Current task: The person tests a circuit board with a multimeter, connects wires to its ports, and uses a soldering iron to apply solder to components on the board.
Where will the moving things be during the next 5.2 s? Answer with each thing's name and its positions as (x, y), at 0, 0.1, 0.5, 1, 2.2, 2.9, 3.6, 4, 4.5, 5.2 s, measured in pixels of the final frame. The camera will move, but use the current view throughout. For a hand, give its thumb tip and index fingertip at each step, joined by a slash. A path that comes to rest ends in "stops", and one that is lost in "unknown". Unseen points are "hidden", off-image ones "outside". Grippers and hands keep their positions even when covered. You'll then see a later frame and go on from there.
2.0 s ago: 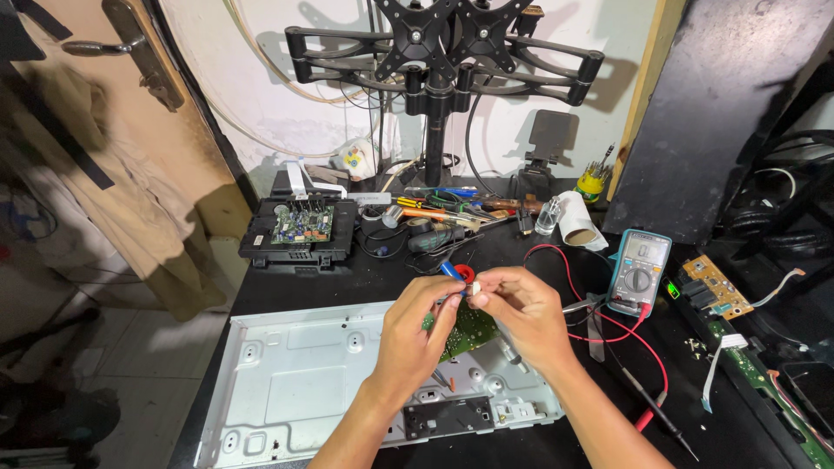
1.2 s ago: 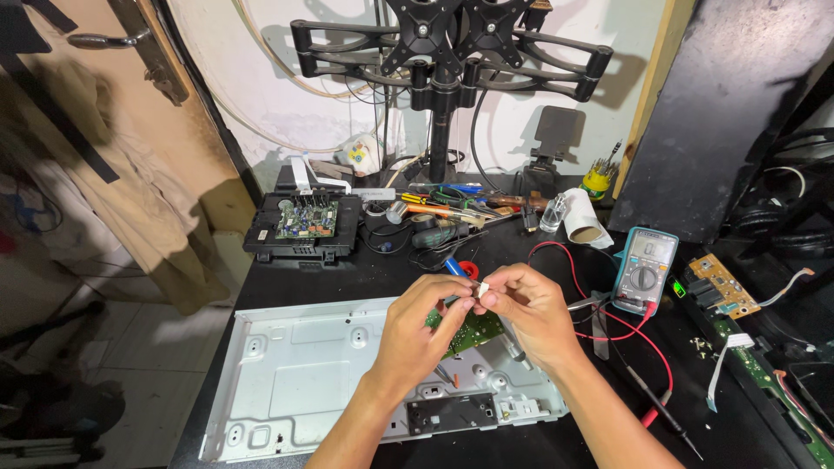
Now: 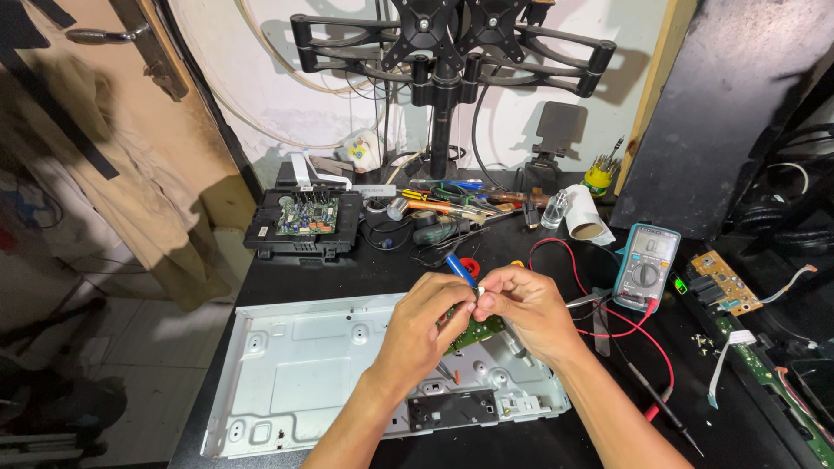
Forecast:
green and brown circuit board: (474, 328) (474, 328) (474, 328) (474, 328) (449, 307) (454, 314) (455, 323) stops
small white electronic component: (481, 290) (482, 291) (486, 287) (489, 281) (484, 273) (484, 274) (480, 282) stops
left hand: (474, 310)/(470, 297) (473, 308)/(470, 295) (468, 298)/(469, 284) (466, 299)/(466, 275) (432, 268)/(459, 252) (444, 277)/(471, 265) (456, 288)/(475, 267) (449, 283)/(474, 268) stops
right hand: (485, 298)/(482, 289) (487, 296)/(483, 287) (491, 293)/(491, 282) (493, 289)/(493, 278) (487, 287)/(486, 268) (484, 286)/(487, 265) (479, 295)/(485, 273) stops

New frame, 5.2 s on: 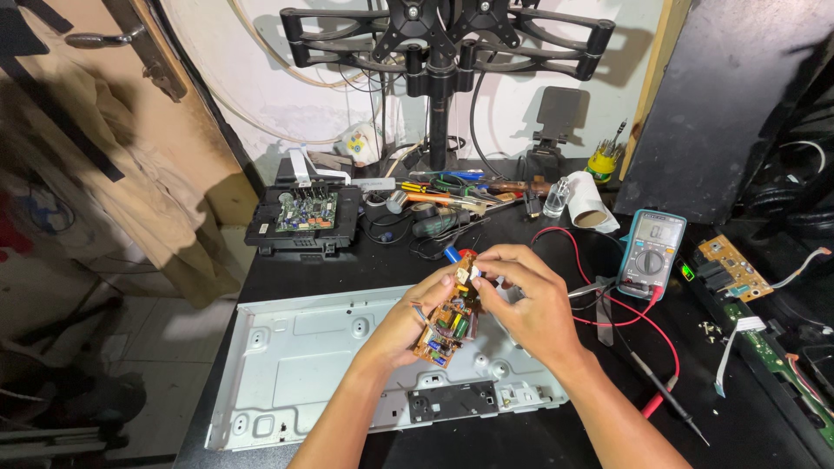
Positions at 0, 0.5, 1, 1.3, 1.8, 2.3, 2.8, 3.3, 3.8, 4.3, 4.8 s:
green and brown circuit board: (451, 314) (451, 314) (455, 313) (457, 312) (458, 314) (458, 310) (459, 291) (463, 288) stops
small white electronic component: (474, 272) (471, 273) (476, 272) (477, 274) (474, 272) (468, 267) (460, 268) (458, 266) (455, 272) (457, 276) (451, 280)
left hand: (448, 274)/(476, 265) (447, 274)/(474, 262) (454, 283)/(473, 258) (455, 291)/(470, 259) (453, 288)/(472, 257) (444, 282)/(467, 253) (456, 296)/(440, 231) (455, 295)/(449, 239) (462, 305)/(446, 258) (462, 304)/(452, 271) (465, 308)/(448, 275)
right hand: (478, 284)/(479, 264) (473, 289)/(477, 266) (478, 286)/(481, 261) (478, 287)/(482, 263) (477, 287)/(481, 261) (480, 285)/(490, 249) (466, 310)/(475, 267) (459, 319)/(469, 267) (455, 321)/(464, 271) (467, 309)/(465, 272) (469, 310)/(462, 277)

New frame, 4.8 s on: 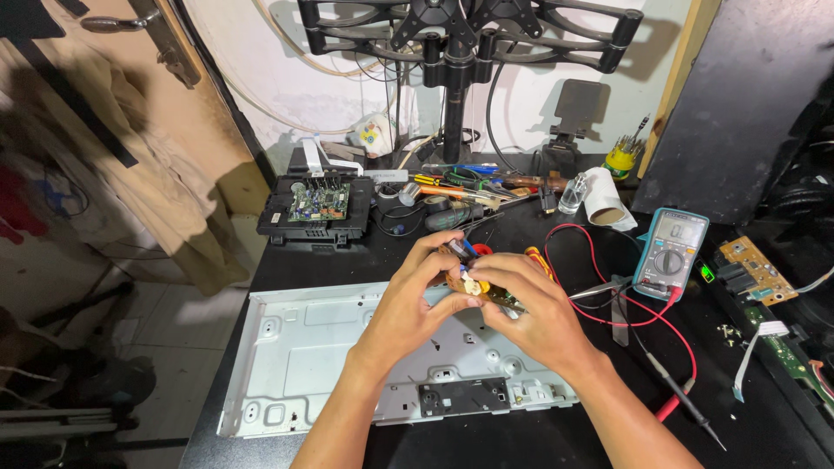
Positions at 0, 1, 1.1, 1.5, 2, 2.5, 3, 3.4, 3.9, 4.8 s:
green and brown circuit board: (478, 278) (479, 278) (478, 277) (479, 277) (484, 257) (497, 244) (504, 260) stops
small white electronic component: (465, 275) (467, 274) (466, 273) (466, 271) (466, 267) (476, 274) (488, 292) (496, 297) (496, 298) (500, 283)
left hand: (479, 303)/(463, 269) (479, 300)/(458, 272) (479, 300)/(460, 270) (474, 295)/(466, 262) (472, 290)/(460, 264) (478, 300)/(468, 283) (481, 302)/(486, 277) (490, 310)/(493, 291) (494, 311)/(492, 293) (499, 314)/(497, 280)
right hand: (482, 305)/(477, 272) (483, 304)/(477, 270) (482, 303)/(476, 270) (484, 300)/(475, 269) (495, 282)/(521, 241) (505, 276)/(543, 234) (511, 290)/(519, 221) (513, 288)/(509, 222) (515, 288)/(507, 226) (521, 274)/(525, 215)

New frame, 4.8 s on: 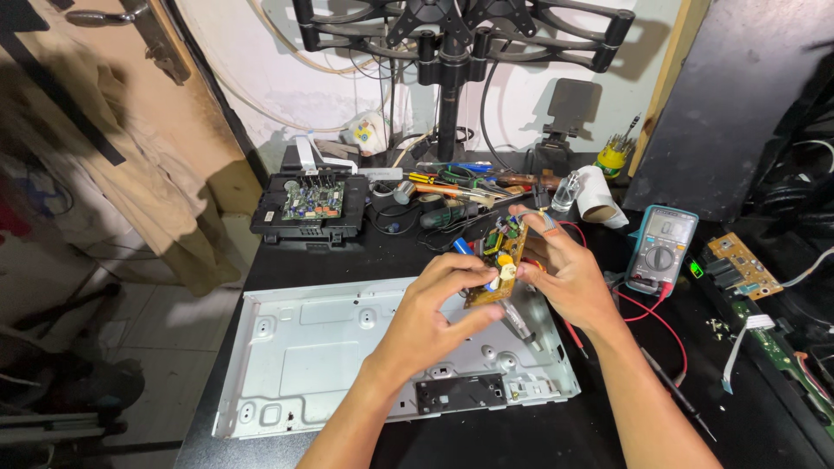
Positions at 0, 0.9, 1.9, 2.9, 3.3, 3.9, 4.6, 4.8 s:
green and brown circuit board: (502, 261) (495, 245) (347, 312) (405, 194) (409, 209) (398, 213) (401, 206) (401, 206)
soldering iron with white and black handle: hidden hidden hidden hidden (626, 207) (559, 225) stops
left hand: (496, 311)/(493, 277) (470, 273)/(473, 245) (302, 345)/(318, 341) (355, 229)/(369, 217) (365, 237)/(378, 227) (357, 240)/(369, 230) (359, 232)/(371, 223) unknown
right hand: (516, 271)/(519, 213) (513, 263)/(536, 199) (445, 257)/(451, 250) outside/(833, 227) (642, 210)/(673, 206) (561, 223)/(580, 218) stops

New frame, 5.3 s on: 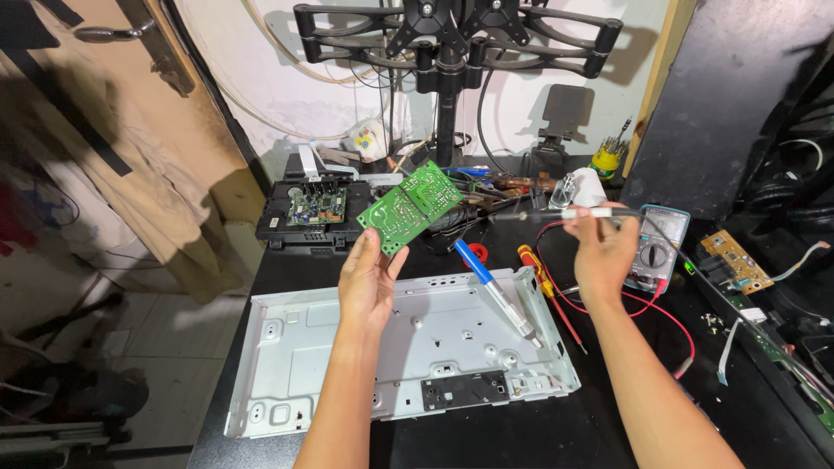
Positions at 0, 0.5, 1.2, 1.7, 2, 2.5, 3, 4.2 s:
green and brown circuit board: (410, 207) (444, 215) (448, 216) stops
soldering iron with white and black handle: (568, 212) (559, 224) (528, 239) stops
left hand: (368, 232)/(381, 223) (398, 233)/(410, 229) (405, 235)/(418, 226) stops
right hand: (585, 209)/(601, 205) (580, 227)/(604, 225) (546, 242)/(573, 235) (548, 241)/(574, 235) (546, 242)/(574, 236) (544, 245)/(571, 237) (547, 242)/(573, 235) (549, 240)/(572, 234)

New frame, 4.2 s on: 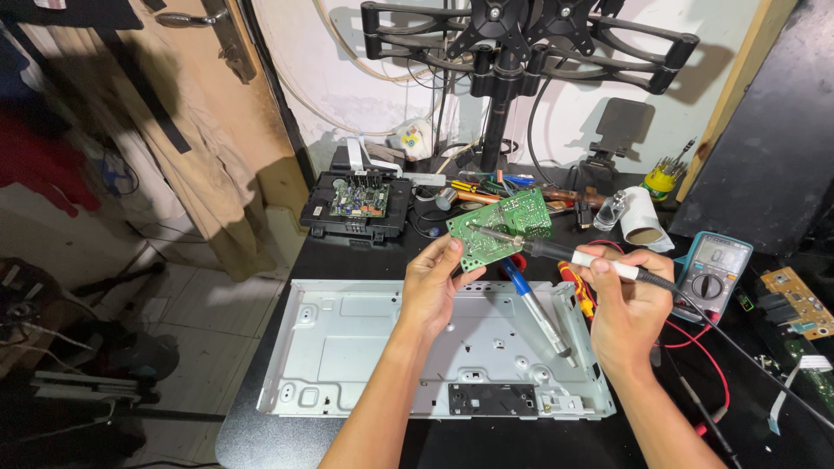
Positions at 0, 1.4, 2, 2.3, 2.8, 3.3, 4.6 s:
green and brown circuit board: (499, 228) (501, 232) (505, 241) (504, 294) (500, 331) (503, 338) (495, 345)
soldering iron with white and black handle: (579, 258) (569, 261) (620, 247) (645, 243) (631, 241) (634, 241) (674, 241)
red spool of solder wire: (516, 262) (516, 262) (516, 262) (516, 262) (516, 262) (516, 262) (502, 216)
left hand: (455, 241)/(466, 235) (457, 243)/(468, 234) (452, 241)/(462, 235) (456, 257)/(464, 259) (469, 287)/(472, 299) (470, 296)/(464, 297) (506, 225)/(506, 212)
right hand: (600, 261)/(625, 257) (591, 264)/(616, 259) (647, 253)/(663, 255) (671, 246)/(684, 253) (657, 241)/(665, 247) (659, 242)/(668, 247) (704, 249)/(706, 253)

